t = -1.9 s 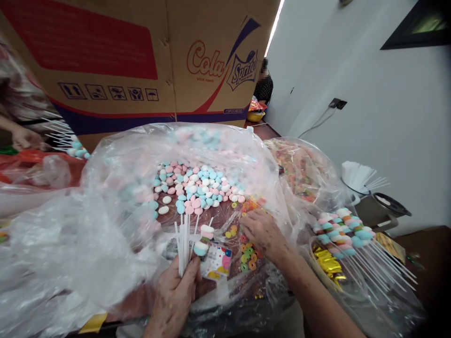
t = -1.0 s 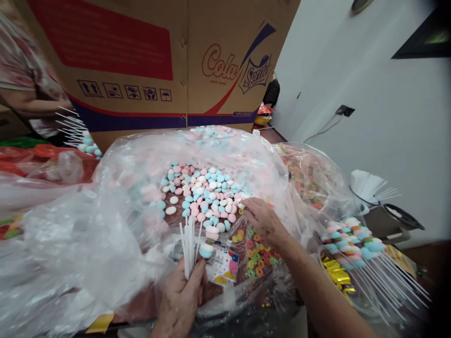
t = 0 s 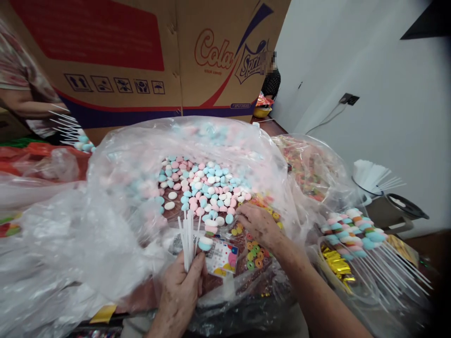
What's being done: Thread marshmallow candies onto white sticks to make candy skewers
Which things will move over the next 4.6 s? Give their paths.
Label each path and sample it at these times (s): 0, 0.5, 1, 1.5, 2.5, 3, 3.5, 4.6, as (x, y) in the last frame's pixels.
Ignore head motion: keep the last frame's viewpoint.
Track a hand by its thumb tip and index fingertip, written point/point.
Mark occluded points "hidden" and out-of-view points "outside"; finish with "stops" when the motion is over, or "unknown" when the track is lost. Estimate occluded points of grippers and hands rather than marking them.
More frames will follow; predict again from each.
bunch of white sticks: (187, 239) (188, 239) (190, 238) (191, 238) (207, 243) (205, 244) (205, 242) (182, 240)
candy skewer stick: (208, 236) (209, 236) (210, 236) (211, 237) (220, 241) (220, 242) (221, 246) (205, 238)
green gummy ring: hidden hidden hidden (241, 222) (231, 220) (231, 225) (233, 232) (209, 224)
left hand: (204, 251)/(203, 268) (205, 252)/(204, 271) (205, 253)/(205, 267) (205, 254)/(207, 263) (211, 257)/(217, 261) (209, 258)/(211, 275) (209, 258)/(207, 279) (201, 251)/(200, 272)
right hand: (239, 215)/(237, 220) (252, 222)/(248, 226) (244, 222)/(241, 227) (244, 226)/(241, 229) (231, 226)/(229, 217) (234, 227)/(229, 224) (236, 238)/(233, 234) (231, 213)/(231, 215)

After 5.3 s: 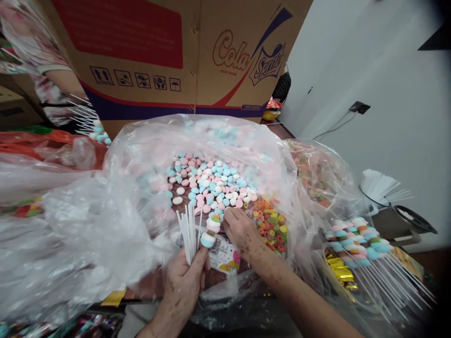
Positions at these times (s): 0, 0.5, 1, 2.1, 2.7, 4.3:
bunch of white sticks: (189, 234) (195, 236) (209, 236) (210, 235) (207, 236) (193, 234)
candy skewer stick: (211, 233) (214, 235) (222, 239) (222, 238) (220, 236) (366, 234)
green gummy ring: (216, 218) (221, 221) (230, 225) (230, 225) (226, 224) hidden
blue marshmallow: (221, 214) (227, 218) (239, 209) (237, 212) (228, 217) hidden
left hand: (209, 246)/(206, 268) (211, 248)/(210, 262) (215, 251)/(220, 251) (213, 252)/(217, 264) (213, 250)/(213, 264) (213, 244)/(212, 267)
right hand: (226, 220)/(222, 222) (230, 221)/(225, 220) (239, 212)/(238, 205) (237, 217)/(233, 208) (232, 224)/(222, 210) (352, 224)/(350, 218)

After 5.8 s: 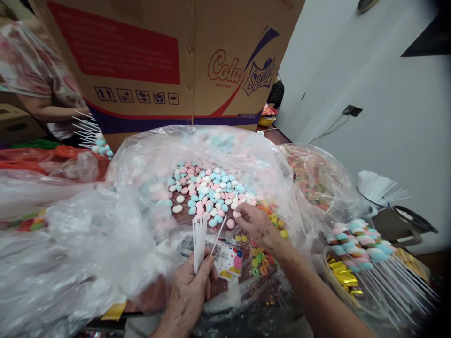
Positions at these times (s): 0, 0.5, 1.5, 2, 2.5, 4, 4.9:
bunch of white sticks: (199, 244) (199, 244) (201, 245) (201, 245) (201, 245) (209, 244) (207, 246)
pink marshmallow: (237, 214) (229, 222) (236, 217) (236, 219) (234, 214) (231, 219) (234, 221)
left hand: (214, 255)/(213, 257) (215, 254)/(214, 256) (217, 255)/(216, 257) (217, 255)/(215, 257) (217, 255)/(216, 257) (215, 256)/(218, 259) (215, 259)/(216, 271)
right hand: (238, 218)/(235, 219) (230, 223)/(228, 228) (242, 212)/(238, 213) (239, 218)/(234, 222) (237, 216)/(232, 218) (232, 219)/(225, 215) (239, 211)/(235, 210)

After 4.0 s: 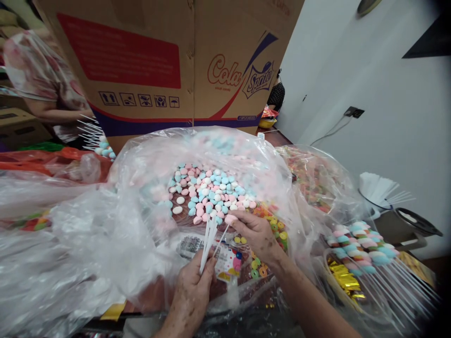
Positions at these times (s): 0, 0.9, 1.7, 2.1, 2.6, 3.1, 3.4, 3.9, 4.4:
pink marshmallow: (230, 220) (233, 222) (232, 220) (233, 221) (226, 228) (217, 246) stops
left hand: (214, 257)/(217, 261) (214, 260)/(215, 272) (213, 259)/(216, 260) (212, 260)/(216, 264) (212, 259)/(215, 254) stops
right hand: (231, 220)/(225, 216) (238, 212)/(234, 211) (233, 224)/(226, 214) (233, 223)/(227, 219) (228, 231)/(219, 222) (258, 222)/(252, 221) (252, 229)/(245, 232) stops

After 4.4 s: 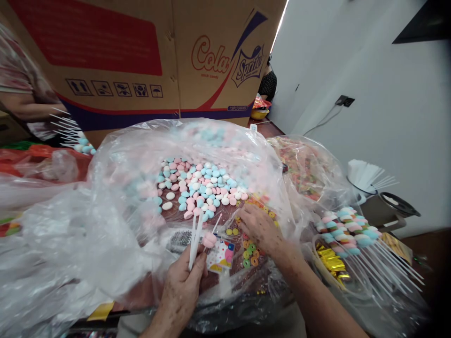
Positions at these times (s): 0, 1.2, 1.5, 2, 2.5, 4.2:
bunch of white sticks: (195, 240) (200, 242) (201, 242) (211, 241) (202, 242) (184, 238)
candy skewer stick: (214, 229) (218, 231) (219, 231) (222, 232) (217, 230) (205, 225)
yellow gummy ring: hidden (237, 223) (237, 220) (231, 217) (215, 233) (204, 228)
right hand: (242, 220)/(240, 224) (244, 222)/(239, 228) (238, 221)/(238, 220) (230, 222)/(228, 216) (226, 228)/(217, 224) (228, 214)/(220, 215)

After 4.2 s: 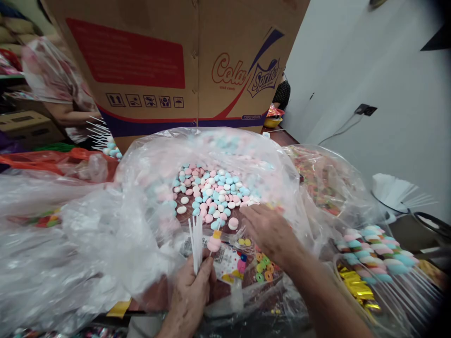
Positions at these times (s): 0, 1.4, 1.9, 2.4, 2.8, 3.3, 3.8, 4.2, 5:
bunch of white sticks: (197, 243) hidden hidden (199, 243) (209, 245) (211, 243) stops
candy skewer stick: (218, 232) hidden hidden (219, 233) (227, 235) stops
pink marshmallow: (214, 244) hidden hidden (215, 245) (221, 247) stops
yellow gummy ring: (217, 235) hidden hidden (219, 235) (225, 239) stops
right hand: (242, 223)/(234, 223) (236, 204)/(240, 216) (236, 226)/(229, 226) (234, 229)/(226, 227) (241, 218)/(238, 213) (238, 219)/(234, 213) (237, 220)/(234, 213) (240, 218)/(237, 211) (236, 222)/(234, 212)

